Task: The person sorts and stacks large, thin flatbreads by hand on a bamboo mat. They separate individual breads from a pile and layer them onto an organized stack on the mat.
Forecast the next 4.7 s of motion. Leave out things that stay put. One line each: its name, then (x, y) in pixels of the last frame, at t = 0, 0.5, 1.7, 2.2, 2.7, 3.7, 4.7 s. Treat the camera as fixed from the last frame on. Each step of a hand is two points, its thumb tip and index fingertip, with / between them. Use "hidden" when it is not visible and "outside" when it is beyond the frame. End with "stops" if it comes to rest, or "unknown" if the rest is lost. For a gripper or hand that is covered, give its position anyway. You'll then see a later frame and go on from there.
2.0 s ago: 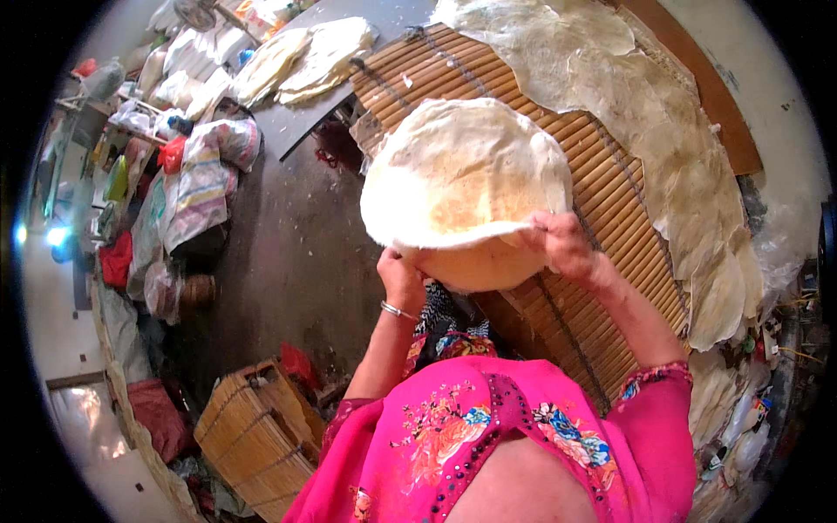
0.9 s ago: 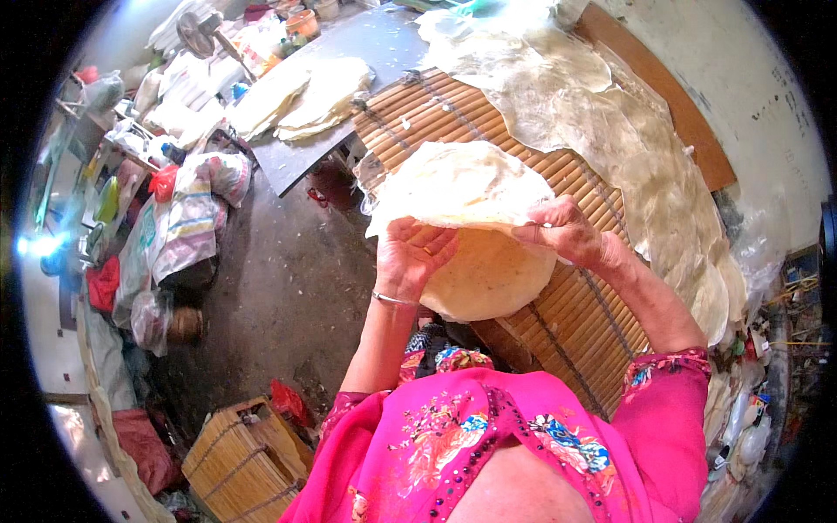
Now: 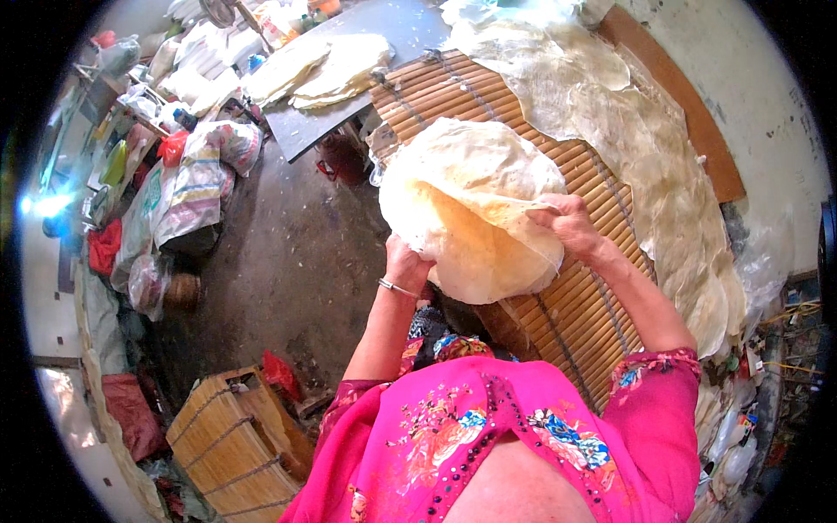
thin round flatbread: (473, 183) (484, 181) (502, 180) (588, 131) (599, 137) (623, 156) (444, 77)
left hand: (415, 216)/(423, 205) (431, 207)/(456, 202) (498, 201)/(503, 197) (418, 233)/(407, 237) (438, 193)/(433, 181) (491, 165)/(499, 149) (377, 71)/(379, 72)
right hand: (530, 215)/(526, 215) (535, 197)/(525, 195) (546, 211)/(542, 202) (662, 133)/(668, 120) (644, 97)/(641, 81) (697, 126)/(699, 119) (490, 142)/(487, 122)

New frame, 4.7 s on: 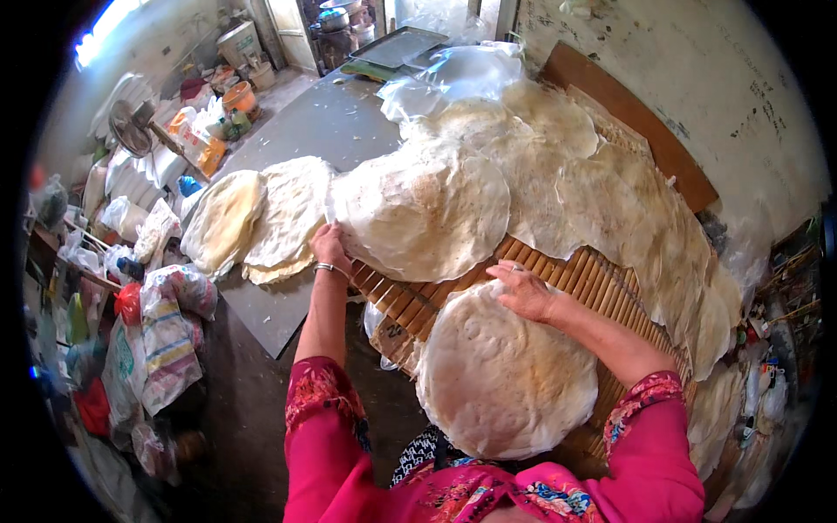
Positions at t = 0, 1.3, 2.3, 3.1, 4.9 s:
stack of round flatbreads: (507, 370) (507, 370) (507, 370) (511, 375) (533, 383)
thin round flatbread: (418, 212) (414, 209) (420, 240) stops
thin round flatbread: hidden hidden (512, 374) (524, 391) (651, 277)
left hand: (337, 222)/(340, 221) (320, 206)/(316, 205) (393, 401)/(392, 397) (448, 433)/(460, 410) (496, 457)/(488, 430)
right hand: (503, 296)/(493, 271) (455, 265)/(446, 253) (533, 381)/(525, 365) (500, 447)/(499, 420) (696, 146)/(693, 152)

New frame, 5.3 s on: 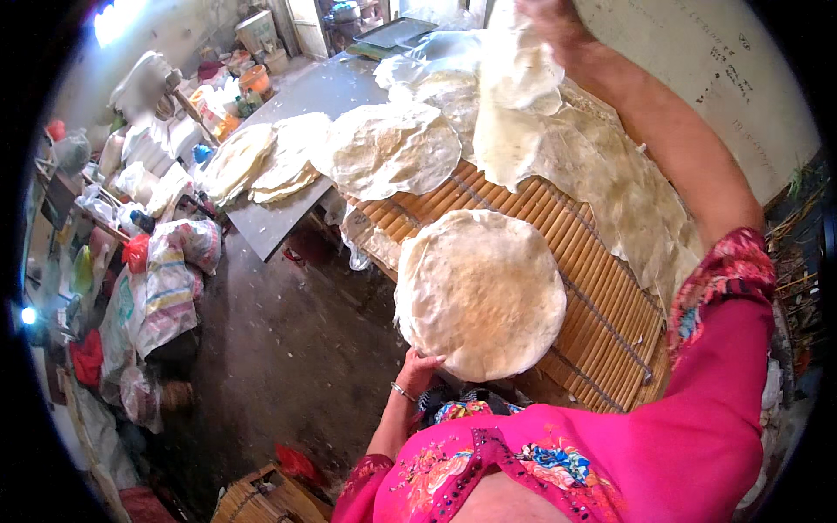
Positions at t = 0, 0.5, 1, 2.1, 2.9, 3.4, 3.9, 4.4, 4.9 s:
stack of round flatbreads: (480, 294) (490, 296) (484, 307) (565, 377) (556, 371) (541, 367) stops
thin round flatbread: (518, 98) (454, 172) (455, 207) stops
thin round flatbread: (480, 292) (490, 290) (482, 299) (593, 380) (585, 377) (656, 353) (706, 257) (577, 239) (591, 164)
left hand: (448, 357)/(449, 335) (424, 346)/(437, 331) (435, 351)/(444, 334) (552, 416)/(548, 398) (532, 411)/(526, 398) (499, 413)/(497, 401) stops
right hand: (539, 19)/(542, 20) (530, 149)/(526, 149) (496, 302)/(493, 294) (581, 434)/(572, 404) (562, 396)/(560, 393) (685, 309)/(680, 310) (710, 181)/(708, 190) (628, 224)/(625, 222) (619, 107)/(615, 98)

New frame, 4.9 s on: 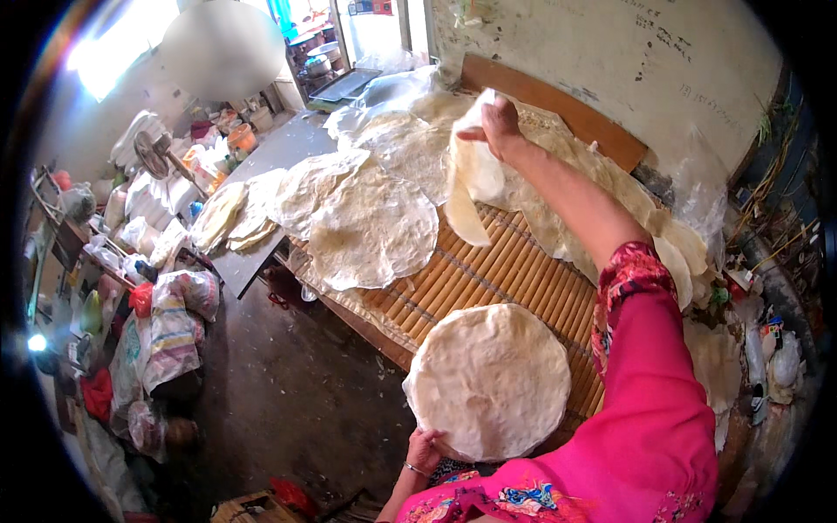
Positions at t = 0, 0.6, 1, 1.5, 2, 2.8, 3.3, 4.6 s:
thin round flatbread: (473, 167) (482, 237) stops
thin round flatbread: (488, 379) (489, 379) (488, 381) (489, 378) (510, 377) (547, 348) (574, 208) (598, 177)
left hand: (445, 430)/(443, 416) (435, 434)/(438, 418) (439, 423)/(449, 405) (448, 418)/(455, 400) (458, 412)/(455, 399) (440, 423)/(435, 412) (432, 423)/(426, 414) (436, 423)/(427, 414)
right hand: (496, 104)/(494, 98) (549, 262)/(548, 263) (470, 430)/(471, 400) (489, 415)/(486, 396) (529, 383)/(523, 389) (570, 321)/(572, 327) (621, 107)/(615, 121) (619, 179)/(620, 171)

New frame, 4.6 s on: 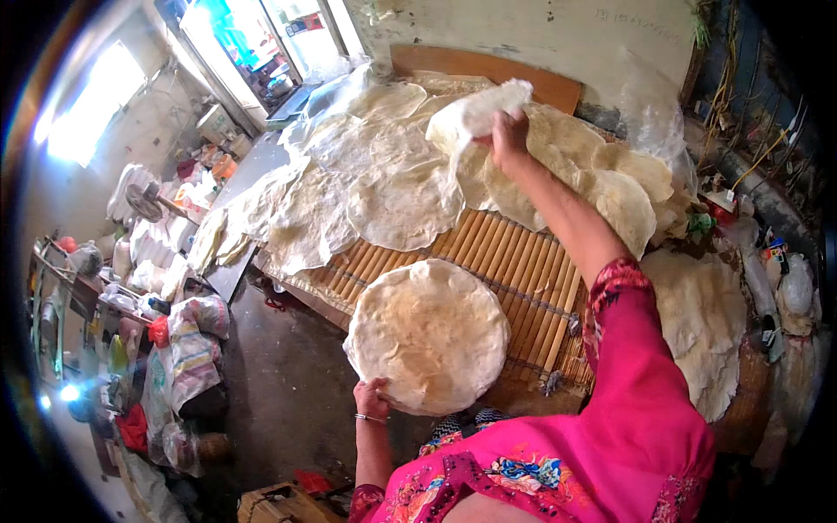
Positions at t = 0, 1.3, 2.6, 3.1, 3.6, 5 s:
thin round flatbread: (473, 120) (507, 222) (515, 225) (517, 223) (515, 225) (496, 220)
right hand: (493, 116)/(499, 108) (476, 261)/(472, 256) (496, 237)/(497, 228) (476, 232)/(485, 227) (474, 226)/(479, 219) (455, 235)/(454, 225)

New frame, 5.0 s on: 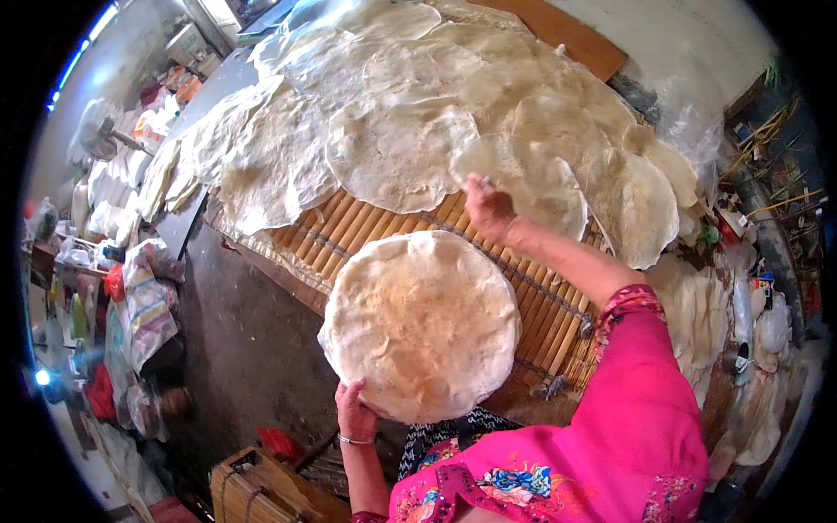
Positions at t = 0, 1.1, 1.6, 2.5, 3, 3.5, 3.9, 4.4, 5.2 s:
stack of round flatbreads: (421, 327) (422, 344) (420, 331) (409, 327) (407, 326) (397, 324) (396, 325) (390, 320) (412, 331)
thin round flatbread: (521, 187) (512, 208) stops
thin round flatbread: (421, 324) (425, 336) (455, 361) (619, 292) (650, 243) (628, 273) (637, 196) (594, 277) (596, 278)
left hand: (364, 383)/(360, 366) (392, 382)/(379, 363) (375, 384)/(361, 368) (354, 383)/(347, 369) (353, 384)/(347, 368) (345, 380)/(339, 366) (346, 380)/(338, 364) (339, 375)/(333, 359) (334, 392)/(348, 370)
right hand: (471, 199)/(470, 187) (435, 369)/(432, 363) (472, 390)/(480, 384) (652, 261)/(648, 265) (675, 267)/(668, 261) (652, 270)/(649, 271) (690, 210)/(685, 210) (612, 316)/(611, 311) (550, 350)/(549, 347)

